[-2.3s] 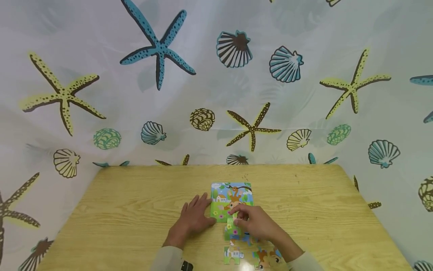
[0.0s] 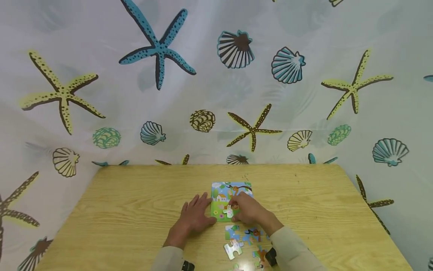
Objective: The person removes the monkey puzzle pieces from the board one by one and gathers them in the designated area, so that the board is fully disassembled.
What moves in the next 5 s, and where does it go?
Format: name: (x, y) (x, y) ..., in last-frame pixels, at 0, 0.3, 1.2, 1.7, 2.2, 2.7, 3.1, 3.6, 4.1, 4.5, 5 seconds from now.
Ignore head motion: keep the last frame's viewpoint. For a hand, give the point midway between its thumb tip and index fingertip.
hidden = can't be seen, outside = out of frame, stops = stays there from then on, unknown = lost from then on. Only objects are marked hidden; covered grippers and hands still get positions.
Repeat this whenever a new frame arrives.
green edge puzzle piece with pink flower: (231, 214) (233, 215) (250, 250) outside hidden hidden hidden hidden hidden hidden hidden
green corner puzzle piece with monkey paw: (247, 217) (247, 217) (247, 217) (247, 217) (247, 217) (247, 217) (248, 216) (248, 213) (248, 212) (256, 214) (270, 231)
right hand: (218, 205) (219, 206) (236, 234) (242, 264) (241, 256) (233, 208) (230, 206) (231, 206) (230, 204) (239, 202) (249, 218)

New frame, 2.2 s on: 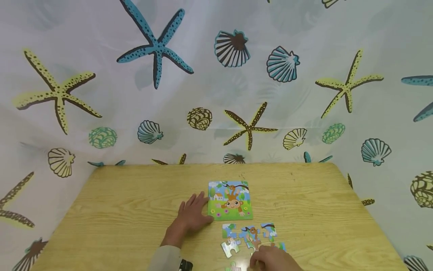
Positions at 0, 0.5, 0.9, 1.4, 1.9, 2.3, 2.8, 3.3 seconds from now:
green corner puzzle piece with monkey paw: (245, 213) (245, 213) (244, 213) (244, 210) (244, 209) (252, 210) (265, 227) hidden
right hand: (236, 251) (229, 205) (227, 203) (227, 203) (226, 201) (235, 199) (244, 215) unknown

